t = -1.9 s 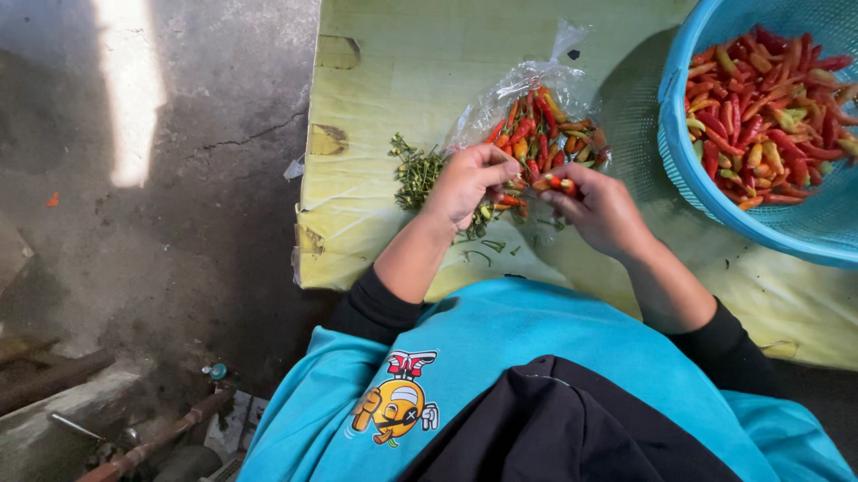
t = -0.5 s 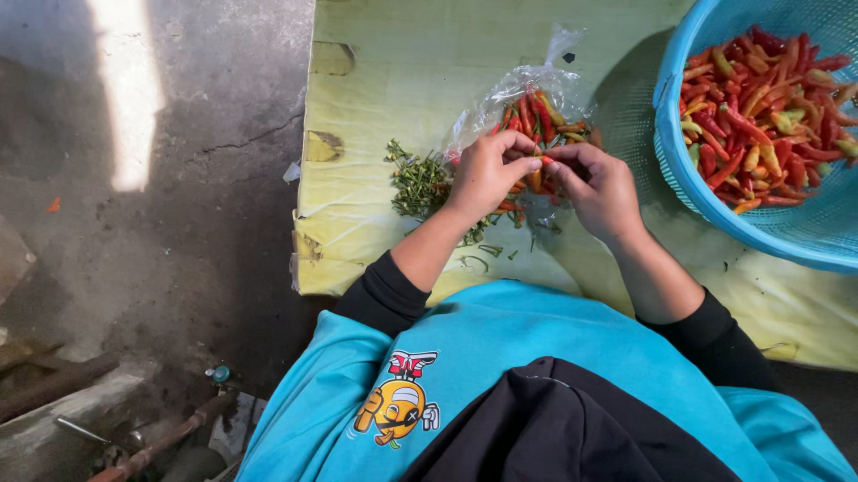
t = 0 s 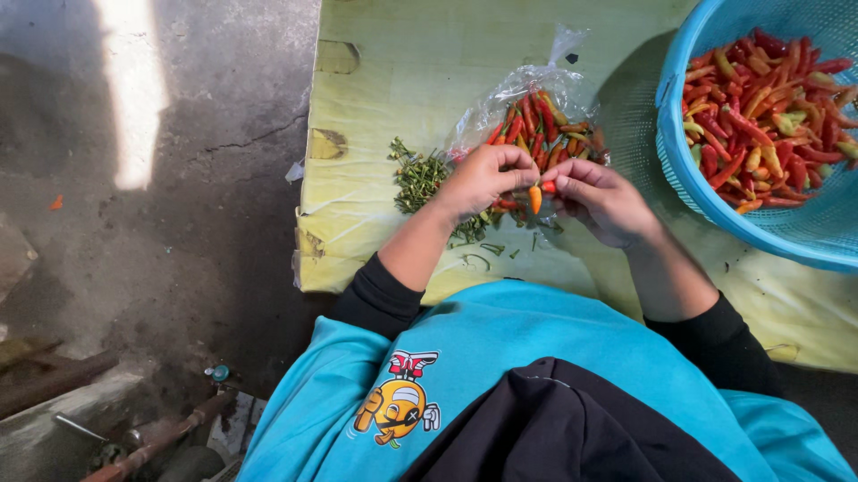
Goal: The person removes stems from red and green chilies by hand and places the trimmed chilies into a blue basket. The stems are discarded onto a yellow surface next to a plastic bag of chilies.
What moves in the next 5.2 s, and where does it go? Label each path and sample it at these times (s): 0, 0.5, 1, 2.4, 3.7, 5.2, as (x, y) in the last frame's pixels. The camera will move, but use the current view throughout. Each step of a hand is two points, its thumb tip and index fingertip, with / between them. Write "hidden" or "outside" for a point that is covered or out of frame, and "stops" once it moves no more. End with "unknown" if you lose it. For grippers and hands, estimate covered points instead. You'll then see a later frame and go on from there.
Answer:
left hand: (535, 175)/(534, 175) (530, 179)/(530, 191) (529, 180)/(530, 176) (495, 200)/(486, 185) (513, 183)/(515, 171) (529, 177)/(530, 178)
right hand: (560, 181)/(549, 180) (543, 207)/(544, 192) (549, 192)/(554, 172) (534, 195)/(529, 174) (532, 191)/(531, 175) (556, 163)/(545, 169)

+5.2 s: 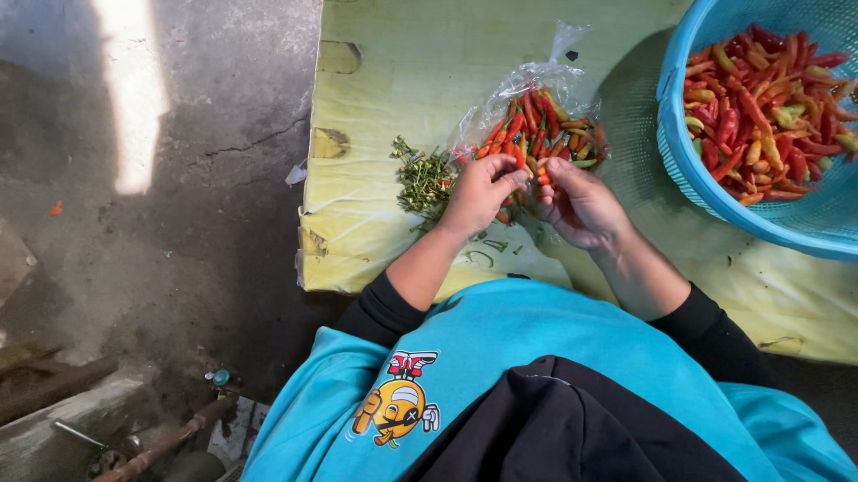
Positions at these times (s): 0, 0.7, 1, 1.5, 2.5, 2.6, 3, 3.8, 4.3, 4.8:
slender red-orange chili: (543, 178) (550, 181) (549, 187) (722, 109) hidden hidden hidden hidden hidden hidden
short red chili: hidden hidden hidden hidden hidden hidden hidden hidden (479, 161) (520, 174)
left hand: (529, 175)/(530, 176) (523, 164)/(525, 162) (516, 164)/(513, 161) (441, 143)/(441, 135) (425, 187)/(434, 178) (430, 184)/(439, 179) (421, 179)/(430, 175) (485, 184)/(486, 175) (508, 185)/(503, 176) (520, 192)/(524, 185)
right hand: (556, 161)/(544, 167) (544, 187)/(541, 179) (530, 193)/(532, 188) (721, 127)/(705, 123) (509, 207)/(513, 196) (513, 204)/(517, 189) (527, 193)/(532, 181) (532, 190)/(534, 176) (529, 188)/(532, 182) (535, 180)/(530, 170)

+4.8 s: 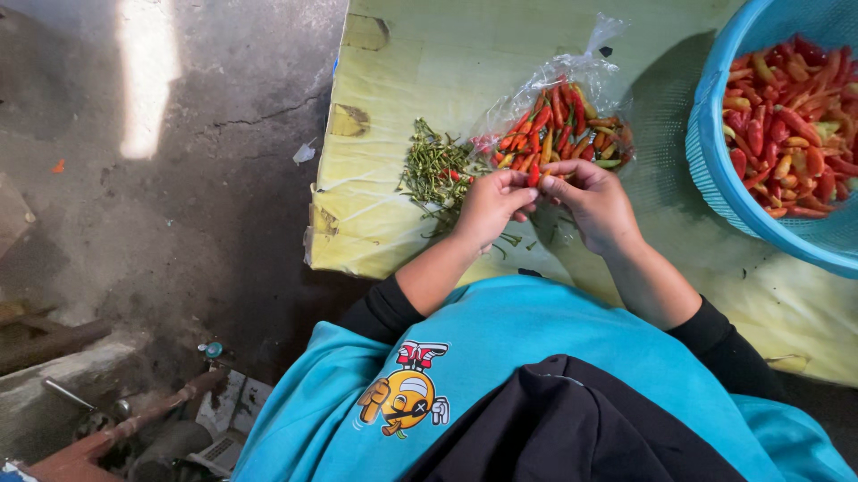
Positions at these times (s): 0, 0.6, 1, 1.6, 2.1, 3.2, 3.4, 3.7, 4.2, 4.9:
short red chili: (534, 174) (533, 171) (529, 173) (536, 175) (534, 169) (535, 174) (532, 182) (541, 190) hidden hidden
left hand: (533, 191)/(537, 185) (526, 178)/(528, 168) (523, 181)/(526, 169) (528, 185)/(530, 175) (532, 181)/(531, 176) (535, 186)/(544, 185) (526, 189)/(528, 186) (527, 189)/(527, 184) (452, 149)/(461, 140) (477, 158)/(491, 145)
right hand: (549, 180)/(545, 170) (538, 202)/(536, 188) (541, 198)/(540, 186) (543, 185)/(549, 177) (551, 179)/(553, 171) (563, 170)/(561, 172) (562, 181)/(555, 174) (555, 178)/(541, 183) (722, 139)/(716, 127) (525, 175)/(511, 141)

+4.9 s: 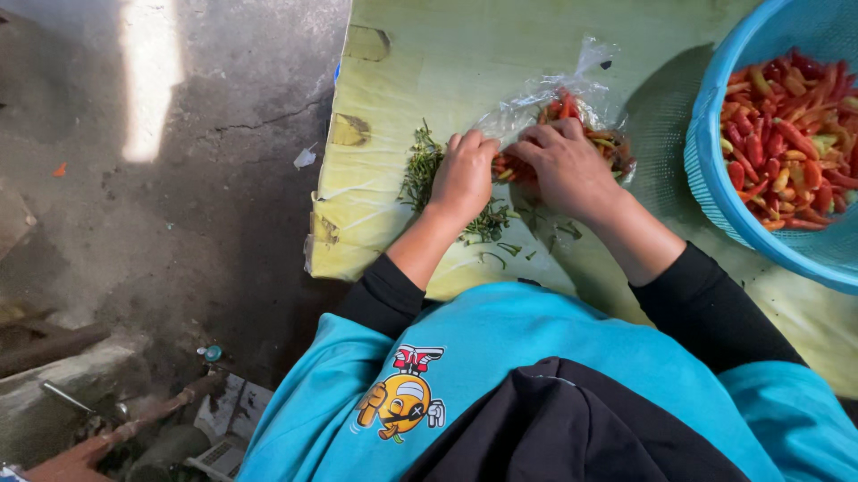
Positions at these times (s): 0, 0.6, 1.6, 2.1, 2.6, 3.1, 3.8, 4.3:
thin orange chili: hidden hidden (521, 203) (527, 208) (541, 207) (555, 206) hidden hidden
bright red chili: hidden (499, 145) (499, 145) (499, 145) (499, 145) (499, 145) (499, 145) (514, 156)
left hand: (482, 164)/(496, 151) (492, 142)/(490, 131) (522, 185)/(520, 186) (524, 189)/(526, 192) (545, 195)/(543, 193) (553, 191)/(557, 186) (528, 181)/(531, 171) (523, 165)/(526, 164)
right hand: (529, 180)/(515, 146) (524, 208)/(521, 194) (535, 203)/(537, 190) (549, 177)/(550, 175) (565, 182)/(564, 182) (568, 210)/(563, 202) (822, 123)/(830, 104) (549, 181)/(548, 153)

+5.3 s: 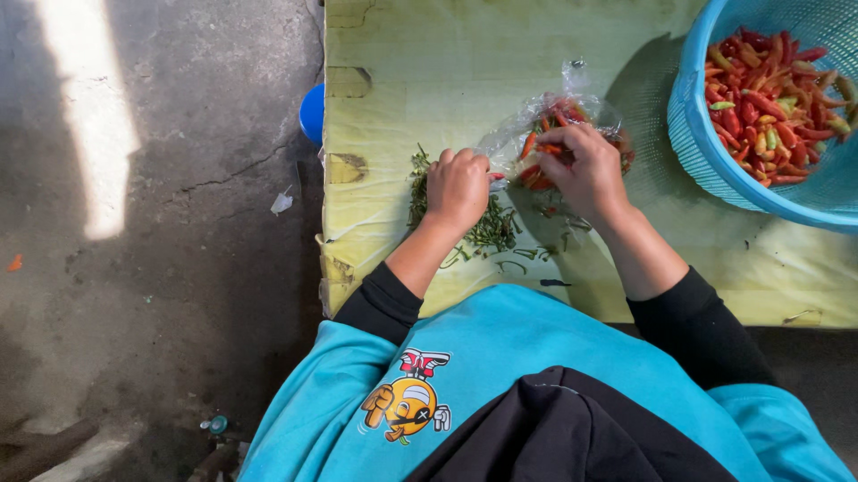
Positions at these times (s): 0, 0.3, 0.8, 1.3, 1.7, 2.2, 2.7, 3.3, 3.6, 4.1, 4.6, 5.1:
bright red chili: (496, 177) (499, 162) (541, 173) (560, 191) (532, 180) (550, 192) (546, 197) (557, 211) (772, 113) hidden hidden hidden
left hand: (489, 178)/(484, 172) (494, 164)/(492, 152) (525, 179)/(532, 164) (533, 191)/(536, 186) (526, 187)/(530, 183) (541, 192)/(541, 190) (542, 202)/(544, 200) (534, 216)/(532, 205) (483, 198)/(490, 188) (517, 186)/(509, 172) (514, 186)/(510, 173) (508, 172)/(510, 167)
right hand: (544, 156)/(546, 139) (572, 156)/(569, 140) (556, 192)/(559, 178) (553, 203)/(561, 185) (572, 191)/(582, 171) (552, 204)/(562, 189) (565, 190)/(559, 187) (549, 201)/(541, 192) (749, 124)/(743, 119) (540, 199)/(530, 180) (527, 188)/(537, 174) (538, 183)/(544, 173)

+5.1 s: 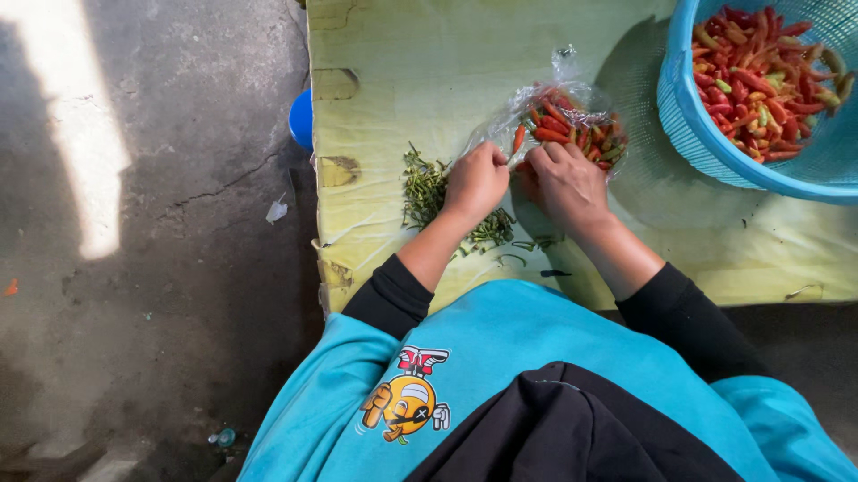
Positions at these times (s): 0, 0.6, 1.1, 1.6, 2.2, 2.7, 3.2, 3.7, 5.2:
small red-orange chili: hidden hidden (520, 155) (537, 182) (543, 179) (548, 177) (553, 184) hidden hidden
long red chili: hidden hidden (514, 171) (530, 202) (531, 199) (541, 192) (536, 187) (534, 190) hidden
left hand: (500, 162)/(501, 157) (514, 170)/(515, 162) (506, 159)/(504, 150) (525, 180)/(530, 165) (528, 176)/(526, 169) (531, 172)/(535, 166) (529, 173)/(533, 171) (526, 178)/(528, 176) (530, 191)/(530, 174)
right hand: (530, 171)/(536, 161) (537, 165)/(541, 155) (545, 172)/(543, 162) (545, 170)/(545, 162) (545, 173)/(542, 164) (568, 172)/(556, 171) (545, 193)/(552, 176) (546, 193)/(548, 179) (604, 135)/(613, 124)

